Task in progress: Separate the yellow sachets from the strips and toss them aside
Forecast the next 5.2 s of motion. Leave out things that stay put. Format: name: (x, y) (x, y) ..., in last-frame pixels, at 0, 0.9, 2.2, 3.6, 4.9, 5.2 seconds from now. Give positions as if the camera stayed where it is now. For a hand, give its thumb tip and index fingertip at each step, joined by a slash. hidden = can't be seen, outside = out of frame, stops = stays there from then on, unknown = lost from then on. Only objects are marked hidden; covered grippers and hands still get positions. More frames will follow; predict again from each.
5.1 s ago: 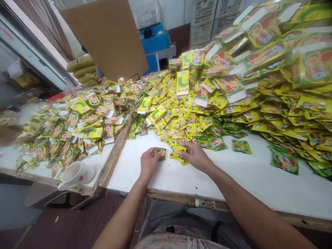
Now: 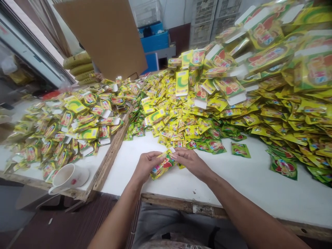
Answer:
yellow-green printed carton: (182, 82) (182, 82) (182, 82) (182, 82) (171, 156) (167, 152)
bunch of yellow and green sachets: hidden hidden (181, 166) (183, 148) (191, 140) (187, 147)
right hand: (169, 157)/(169, 163) (176, 149)/(175, 146) (178, 167)/(181, 164) (185, 144)/(184, 137) (191, 138)/(189, 135) (185, 142)/(184, 140)

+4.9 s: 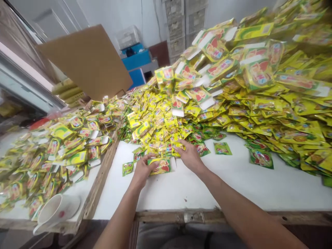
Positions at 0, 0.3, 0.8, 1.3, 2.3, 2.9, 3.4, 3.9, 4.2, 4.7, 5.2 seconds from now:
bunch of yellow and green sachets: (175, 148) (173, 155) (173, 157) (171, 155) hidden hidden hidden hidden hidden hidden hidden
bunch of green and yellow sachets: hidden hidden hidden hidden hidden hidden hidden hidden (142, 155) (129, 160) (151, 167)
left hand: (160, 161)/(155, 154) (153, 161)/(150, 154) (154, 163)/(152, 155) (161, 167)/(159, 160) (158, 163)/(156, 159) (163, 170)/(162, 162) (96, 130)/(94, 131) (151, 148)/(146, 148) (149, 155)/(146, 154) (129, 160)/(125, 157) (144, 168)/(142, 165)
right hand: (175, 146)/(173, 143) (169, 151)/(170, 149) (171, 155)/(171, 153) (168, 156)/(168, 152) (167, 159)/(168, 150) (158, 165)/(158, 155) (177, 146)/(169, 143) (172, 149)/(169, 144) (161, 156)/(157, 154) (148, 177)/(143, 170) (150, 164)/(153, 162)

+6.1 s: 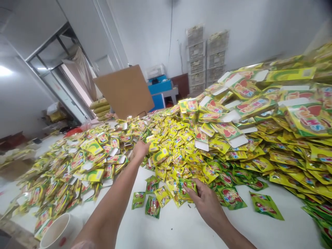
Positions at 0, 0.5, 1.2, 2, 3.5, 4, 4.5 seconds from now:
yellow-green printed carton: (152, 146) (155, 147) (167, 194) (169, 199) (177, 212) stops
bunch of green and yellow sachets: (187, 189) (186, 191) (192, 181) (187, 186) hidden hidden hidden
left hand: (153, 141)/(147, 144) (154, 152)/(152, 144) (170, 195)/(169, 188) (169, 193)/(169, 186) (175, 208)/(173, 202) (172, 204)/(173, 202) (174, 208)/(173, 205)
right hand: (187, 186)/(189, 190) (184, 188)/(188, 194) (188, 182)/(187, 177) (184, 187)/(181, 182) (182, 197)/(184, 182) (177, 205)/(179, 180) (179, 206)/(179, 184)

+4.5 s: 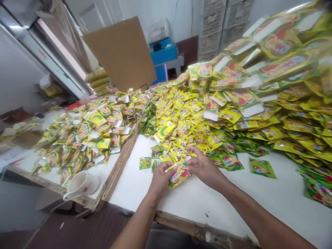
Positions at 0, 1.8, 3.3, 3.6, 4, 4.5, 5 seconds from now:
yellow-green printed carton: (164, 131) (164, 131) (160, 142) (165, 152) (172, 167) (176, 173) (174, 172)
bunch of yellow sachets: hidden (178, 166) (191, 154) (186, 162) (190, 157) (188, 156) hidden
left hand: (178, 168)/(176, 166) (162, 163)/(158, 157) (162, 143)/(152, 129) unknown
right hand: (183, 167)/(183, 150) (177, 160)/(176, 160) (186, 154)/(184, 149) (182, 161)/(182, 155) (186, 155)/(189, 155) (183, 155)/(189, 158) (183, 160)/(180, 162)

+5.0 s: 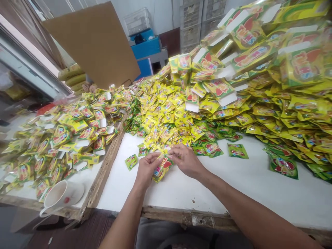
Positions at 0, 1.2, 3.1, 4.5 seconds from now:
heap of printed cartons: (62, 138) (62, 138) (53, 136) outside
left hand: (163, 158)/(162, 155) (4, 152)/outside (78, 149)/(63, 148) (63, 136)/(65, 129)
right hand: (170, 154)/(168, 157) (141, 157)/(140, 141) (91, 149)/(94, 132) (174, 148)/(176, 138)

